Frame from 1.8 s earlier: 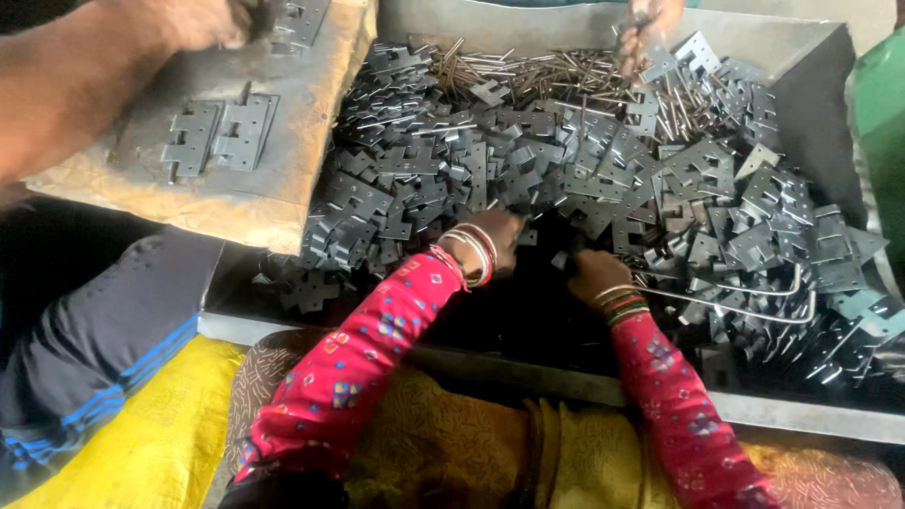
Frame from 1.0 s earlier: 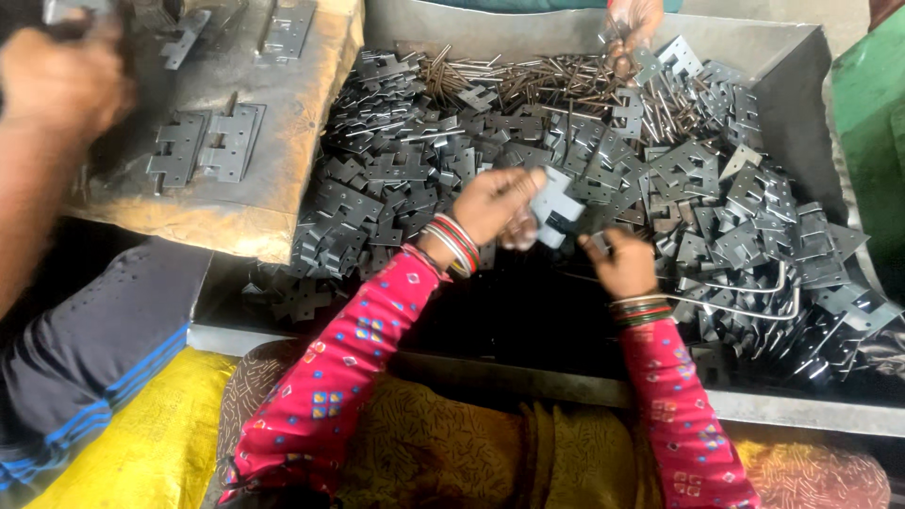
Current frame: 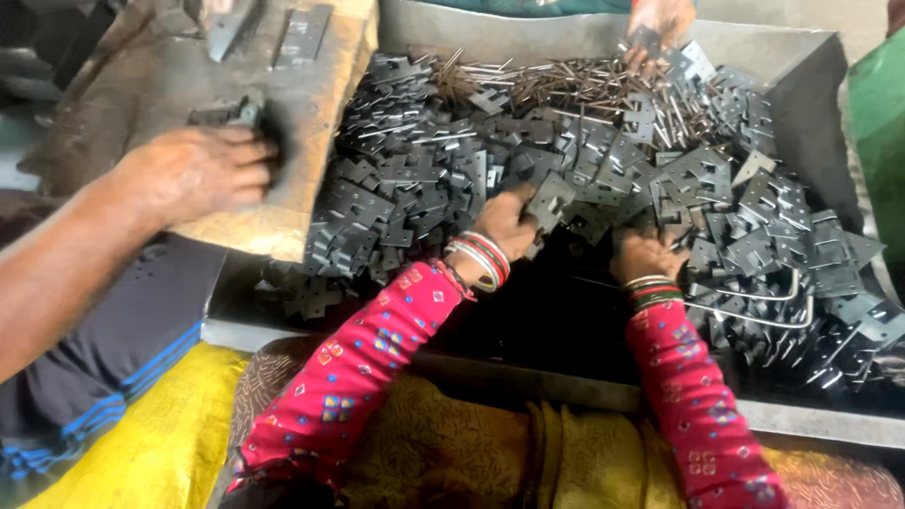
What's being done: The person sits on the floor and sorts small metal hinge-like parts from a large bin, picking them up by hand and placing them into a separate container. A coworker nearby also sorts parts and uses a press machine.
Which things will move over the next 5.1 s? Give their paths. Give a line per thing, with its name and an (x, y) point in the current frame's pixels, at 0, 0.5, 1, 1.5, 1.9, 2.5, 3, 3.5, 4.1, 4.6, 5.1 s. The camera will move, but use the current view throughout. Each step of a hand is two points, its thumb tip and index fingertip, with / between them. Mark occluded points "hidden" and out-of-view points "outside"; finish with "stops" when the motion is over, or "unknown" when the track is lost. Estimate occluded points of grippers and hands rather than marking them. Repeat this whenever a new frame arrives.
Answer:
notched steel hinge leaf: (549, 206) (305, 81) (225, 128) (225, 128) hidden hidden hidden hidden hidden hidden hidden
notched steel hinge leaf: (546, 212) (308, 84) (225, 131) (225, 131) hidden hidden hidden hidden hidden hidden hidden
notched steel hinge leaf: hidden (624, 226) (624, 217) (686, 259) (679, 264) (669, 273) (574, 250) (244, 76) (224, 144) stops
notched steel hinge leaf: hidden hidden hidden hidden (512, 210) (539, 217) (568, 249) (244, 74) (227, 142) stops
notched steel hinge leaf: hidden hidden hidden hidden hidden hidden hidden hidden (598, 261) (691, 253) (681, 255)
left hand: (531, 217)/(537, 187) (312, 106)/(316, 110) (452, 153)/(443, 140) (500, 258)/(498, 258) (513, 228)/(506, 218) (541, 204)/(529, 203) (577, 262)/(564, 234) (245, 99)/(243, 97) (503, 234)/(505, 234) (481, 262)/(476, 261) (503, 275)/(495, 273)
right hand: (610, 265)/(627, 250) (617, 242)/(639, 224) (656, 215)/(662, 219) (742, 228)/(679, 223) (568, 311)/(585, 296) (687, 242)/(680, 242) (597, 237)/(567, 232) (635, 269)/(662, 260) (627, 231)/(636, 232) (678, 248)/(670, 228) (561, 306)/(564, 292)

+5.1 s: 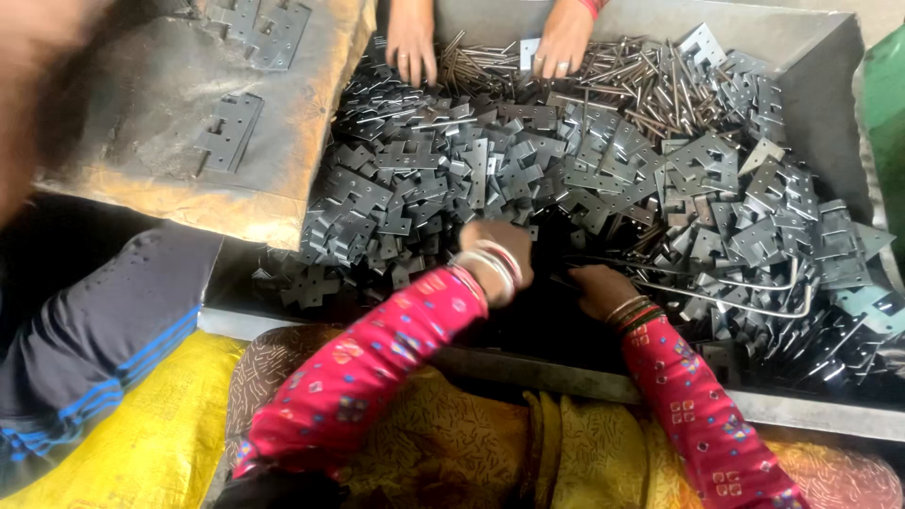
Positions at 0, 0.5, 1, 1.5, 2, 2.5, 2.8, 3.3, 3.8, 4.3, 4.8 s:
notched steel hinge leaf: (691, 245) (681, 247) (671, 248) (577, 238) (348, 50) (272, 100) (223, 131) stops
notched steel hinge leaf: hidden (460, 171) (526, 144) (571, 235) (348, 47) (273, 98) (226, 130) stops
notched steel hinge leaf: hidden hidden hidden hidden hidden (637, 241) (611, 250) (726, 207) (707, 227) (689, 246) (673, 262)
steel hinge pin: hidden (566, 279) (658, 239) hidden hidden hidden hidden hidden hidden hidden hidden
steel hinge pin: hidden hidden hidden hidden hidden hidden hidden hidden hidden (579, 284) (667, 246)
left hand: (509, 265)/(501, 263) (452, 202)/(451, 199) (483, 155)/(502, 130) (558, 257)/(553, 234) (349, 95)/(353, 82) (244, 60)/(212, 30) (503, 193)/(498, 193) (494, 266)/(490, 258) (486, 270)/(481, 259) (478, 272)/(474, 261) (472, 276)/(469, 270)
right hand: (568, 297)/(571, 282) (565, 292)/(563, 269) (684, 221)/(667, 218) (593, 246)/(581, 234) (646, 261)/(674, 246) (645, 230)/(663, 228) (644, 231)/(651, 229) (718, 242)/(714, 214) (585, 315)/(585, 298) (573, 296)/(570, 278) (691, 231)/(668, 226)

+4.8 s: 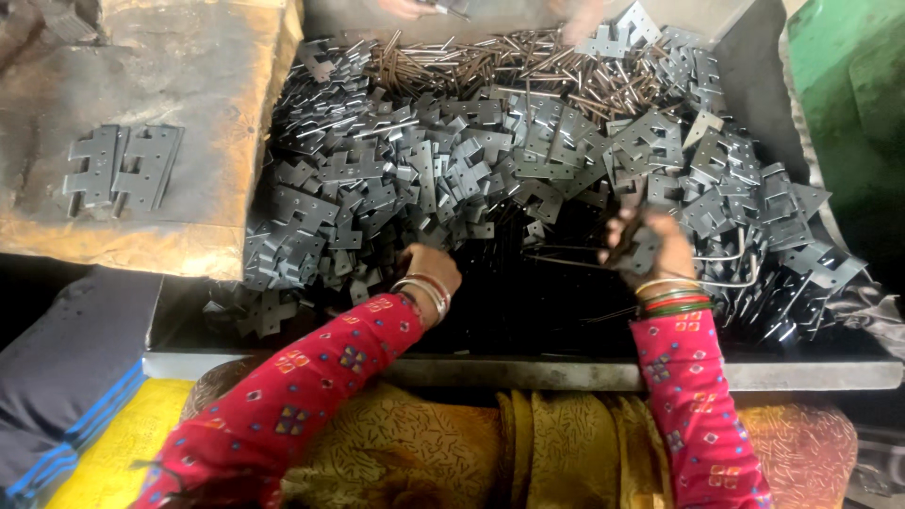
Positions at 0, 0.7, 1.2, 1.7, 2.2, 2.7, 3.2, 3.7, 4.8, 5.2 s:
bent wire hook tool: (665, 266) (665, 266) (665, 266) (665, 266) (645, 243) (624, 278) (608, 261) (599, 240) (572, 286) (540, 293)
notched steel hinge leaf: (636, 247) (629, 243) (539, 255) (199, 121) (177, 170) (177, 170) (177, 170) (177, 170) hidden hidden
notched steel hinge leaf: hidden (478, 238) (532, 256) (197, 118) (180, 169) (180, 169) (180, 169) (180, 169) hidden hidden
left hand: (442, 283)/(440, 277) (469, 287)/(477, 273) (534, 270)/(518, 241) (192, 142)/(191, 139) (433, 196)/(421, 168) (517, 279)/(518, 269) (504, 282)/(508, 246) (511, 263)/(527, 234) (472, 297)/(494, 270) (437, 320)/(465, 286)
right hand: (648, 216)/(626, 213) (606, 236)/(597, 232) (560, 237)/(530, 237) (589, 270)/(608, 240) (615, 239)/(627, 233) (549, 296)/(556, 255) (587, 290)/(612, 238) (680, 294)/(712, 292) (694, 290)/(711, 292) (691, 295)/(706, 294)

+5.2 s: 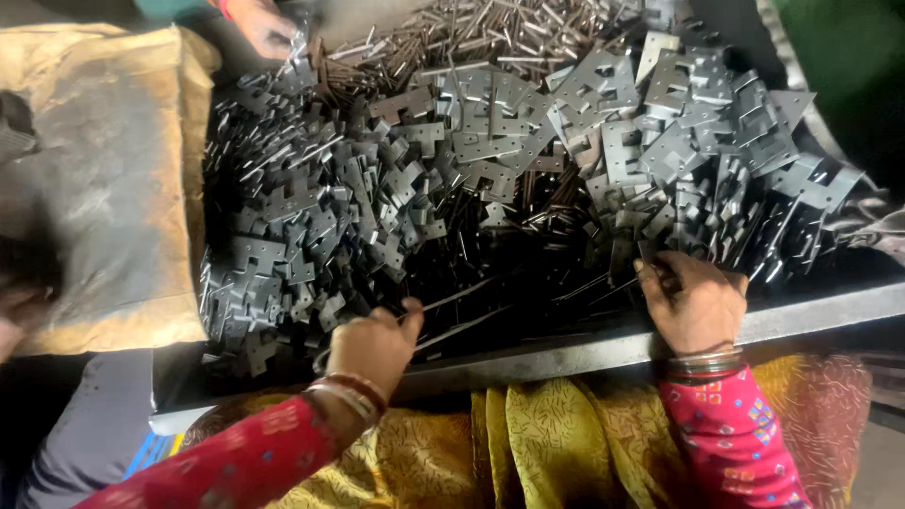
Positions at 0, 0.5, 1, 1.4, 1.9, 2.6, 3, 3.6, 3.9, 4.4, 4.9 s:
bent wire hook tool: (452, 311) (392, 316) (340, 325) (554, 228) (657, 195) (536, 204) (636, 250) (513, 268) (353, 210) (362, 265) (264, 229)
left hand: (379, 343)/(404, 300) (304, 350)/(340, 306) (262, 344)/(300, 309) (476, 258)/(495, 226) (594, 221)/(609, 185) (459, 270)/(472, 224) (564, 279)/(581, 243) (453, 334)/(462, 283) (359, 258)/(351, 228) (341, 312)/(328, 275) (267, 301)/(242, 268)
right hand: (642, 265)/(660, 259) (639, 266)/(660, 261) (644, 263)/(665, 257) (731, 253)/(744, 236) (746, 264)/(749, 248) (754, 267)/(748, 246) (766, 273)/(760, 244) (748, 263)/(736, 250) (733, 262)/(721, 259) (714, 258)/(715, 257) (684, 262)/(699, 258)

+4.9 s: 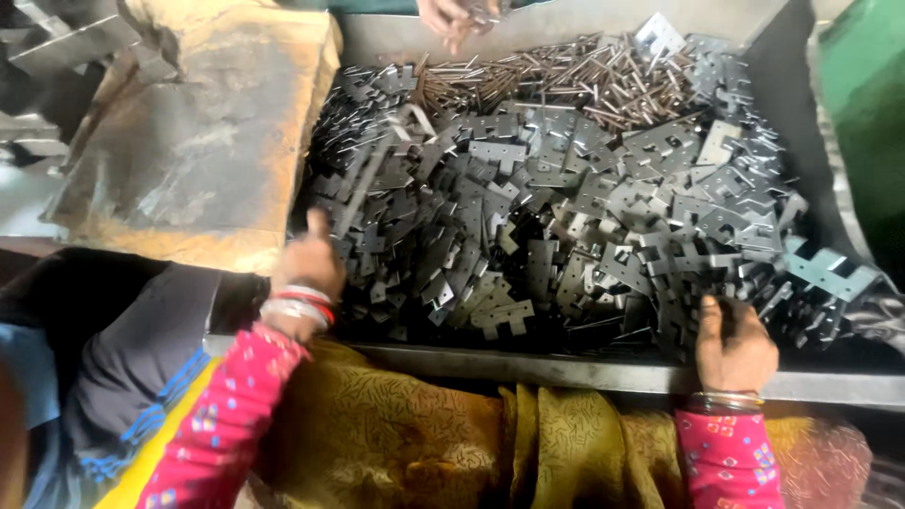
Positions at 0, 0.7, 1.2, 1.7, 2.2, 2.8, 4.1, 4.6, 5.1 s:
bent wire hook tool: (356, 184) (311, 217) stops
notched steel hinge leaf: hidden hidden (456, 282) (424, 213) (453, 226) (175, 139) (158, 172) (158, 172) hidden
notched steel hinge leaf: hidden (630, 247) (682, 277) (621, 279) (565, 282) (171, 142) (153, 174) (153, 174) hidden
left hand: (328, 252)/(315, 218) (518, 309)/(509, 289) (490, 252)/(492, 245) (458, 221)/(475, 192) (506, 236)/(499, 214) (267, 149)/(268, 138) (493, 299)/(507, 291) (448, 190)/(448, 173) (447, 193)/(451, 176)
right hand: (709, 299)/(722, 299) (597, 276)/(623, 250) (696, 257)/(688, 241) (509, 288)/(511, 273) (593, 261)/(587, 250) (597, 262)/(637, 256) (640, 272)/(628, 271) (461, 326)/(455, 308) (461, 332)/(458, 312)

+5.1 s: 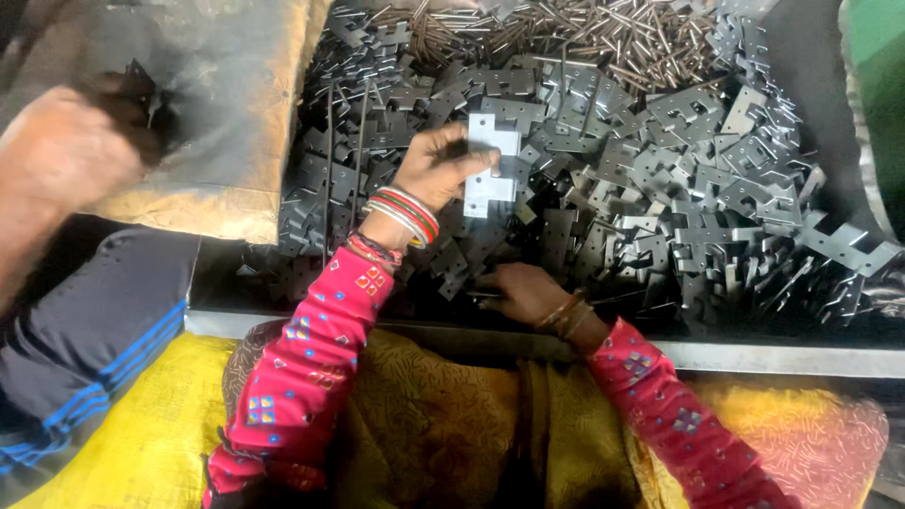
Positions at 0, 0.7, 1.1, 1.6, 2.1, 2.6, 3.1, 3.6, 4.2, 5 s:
notched steel hinge leaf: (489, 165) (526, 182) (153, 65) (164, 125) stops
notched steel hinge leaf: hidden (541, 219) (154, 68) (162, 129) stops
notched steel hinge leaf: hidden hidden hidden hidden hidden (506, 191) (505, 139) (538, 207) (172, 114) (158, 130)
notched steel hinge leaf: hidden hidden hidden (566, 222) (635, 208) (573, 218) (655, 203) (545, 210) (170, 119) (156, 134)
left hand: (492, 155)/(493, 136) (511, 207)/(502, 203) (163, 91)/(158, 76) (491, 226)/(487, 225) (488, 254)/(485, 251) (496, 204)/(488, 191) (497, 131)/(502, 136) (534, 230)/(526, 209) (98, 119)/(79, 96) (481, 235)/(486, 227)
right hand: (486, 307)/(481, 286) (555, 220)/(552, 212) (557, 219)/(563, 206) (560, 219)/(575, 202) (672, 219)/(670, 213) (563, 233)/(559, 217) (617, 212)/(615, 209) (565, 212)/(542, 214) (579, 234)/(580, 226) (571, 231)/(577, 217)

